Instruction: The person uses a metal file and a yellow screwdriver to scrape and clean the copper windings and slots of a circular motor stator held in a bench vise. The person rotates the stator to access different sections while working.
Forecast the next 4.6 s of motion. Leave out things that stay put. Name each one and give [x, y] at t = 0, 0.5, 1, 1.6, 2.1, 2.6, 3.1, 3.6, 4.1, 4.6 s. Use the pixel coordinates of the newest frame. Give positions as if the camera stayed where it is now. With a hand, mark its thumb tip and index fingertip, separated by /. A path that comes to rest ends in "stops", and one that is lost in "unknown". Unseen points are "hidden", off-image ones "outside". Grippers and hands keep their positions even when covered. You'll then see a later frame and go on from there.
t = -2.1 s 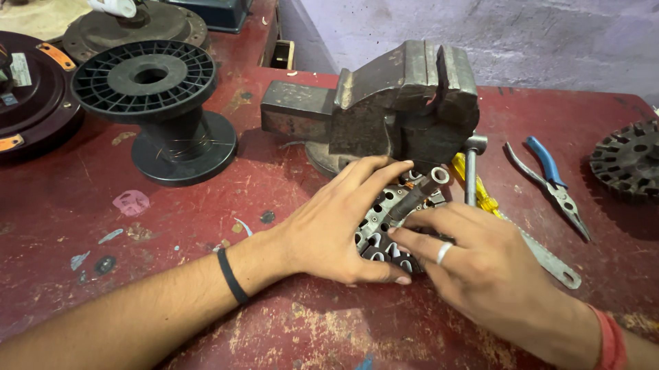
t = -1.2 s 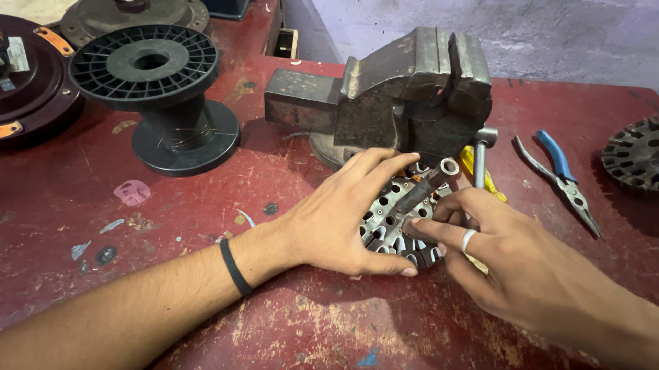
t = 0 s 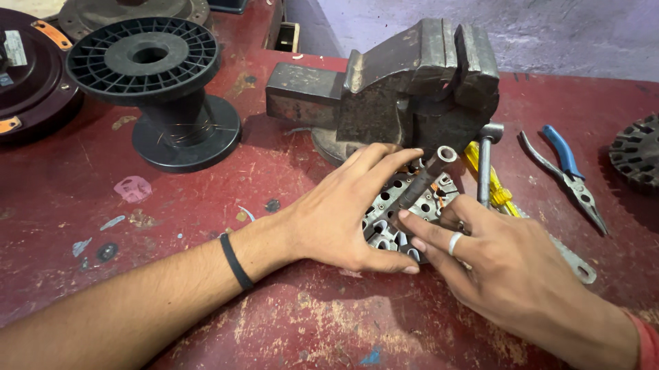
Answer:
short brown flat file: hidden hidden hidden hidden hidden hidden [422, 230] [425, 215] hidden hidden
right hand: [431, 260]/[401, 219] [420, 249]/[399, 218] [420, 248]/[401, 219] [419, 253]/[404, 220] [419, 251]/[403, 222] [417, 249]/[398, 216] [439, 247]/[417, 227] [442, 235]/[430, 208] [419, 221]/[423, 210] [424, 221]/[427, 212]

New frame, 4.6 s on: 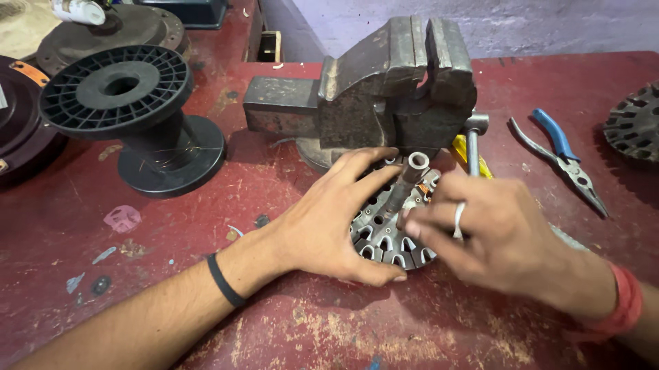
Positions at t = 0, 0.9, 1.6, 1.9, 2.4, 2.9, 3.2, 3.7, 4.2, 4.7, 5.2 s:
round motor stator with shaft and copper windings: [392, 215] [399, 210] [406, 206] [400, 207] [397, 208] [398, 208] [398, 207] [407, 211] [397, 211] [393, 212] [393, 215]
short brown flat file: hidden [484, 152] [460, 188] hidden hidden hidden hidden [528, 141] [514, 160] stops
wide hacksaw blade: [559, 234] [559, 234] [559, 234] [559, 234] [559, 234] [559, 234] [559, 234] [559, 234] [559, 234] [558, 226] [589, 150]
yellow screwdriver: [483, 170] [483, 170] [483, 170] [483, 170] [483, 170] [483, 170] [483, 170] [483, 170] [483, 170] [507, 215] [484, 228]
left hand: [392, 276]/[397, 164] [399, 281]/[386, 142] [400, 277]/[391, 147] [387, 260]/[386, 151] [383, 260]/[386, 155] [386, 263]/[385, 155] [388, 264]/[384, 156] [393, 215]/[390, 150] [369, 178]/[367, 141] [378, 194]/[365, 145] [375, 223]/[387, 144]
right hand: [411, 225]/[413, 216] [495, 165]/[489, 146] [449, 202]/[436, 188] [436, 210]/[428, 198] [423, 216]/[423, 206] [424, 213]/[421, 203] [428, 218]/[432, 213] [508, 149]/[517, 137] [541, 206]/[525, 197] [540, 205]/[527, 186] [548, 147]/[561, 134]

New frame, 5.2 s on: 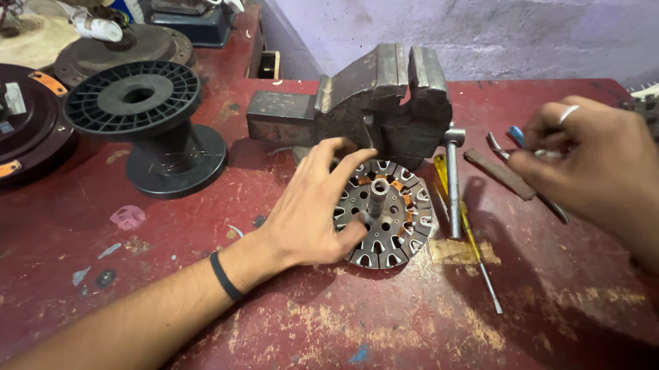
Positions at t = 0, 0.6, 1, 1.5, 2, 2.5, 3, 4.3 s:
wide hacksaw blade: [546, 155] [418, 212] [407, 208] [407, 222] [405, 222] [409, 221] [410, 220] [403, 224]
left hand: [360, 222]/[371, 149] [385, 257]/[377, 160] [387, 254]/[375, 160] [387, 256]/[376, 164] [384, 257]/[381, 164] [383, 258]/[383, 166] [385, 258]/[383, 166] [387, 250]/[376, 163]
right hand: [517, 154]/[528, 143] [430, 223]/[399, 197] [428, 233]/[410, 194] [432, 242]/[401, 209] [416, 238]/[387, 212] [425, 237]/[394, 211] [428, 238]/[397, 211] [421, 247]/[400, 213]

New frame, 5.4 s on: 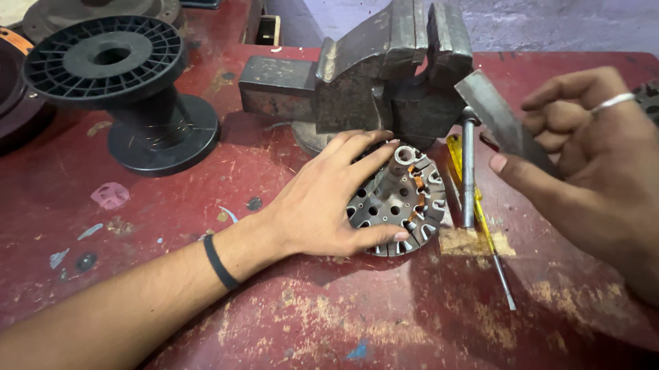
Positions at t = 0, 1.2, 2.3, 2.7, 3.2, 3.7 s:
wide hacksaw blade: [515, 139] [490, 149] [490, 181] stops
left hand: [400, 239]/[392, 142] [405, 235]/[399, 140] [409, 224]/[383, 134] stops
right hand: [509, 155]/[530, 115] [476, 156]/[456, 175] [424, 179]/[428, 197] stops

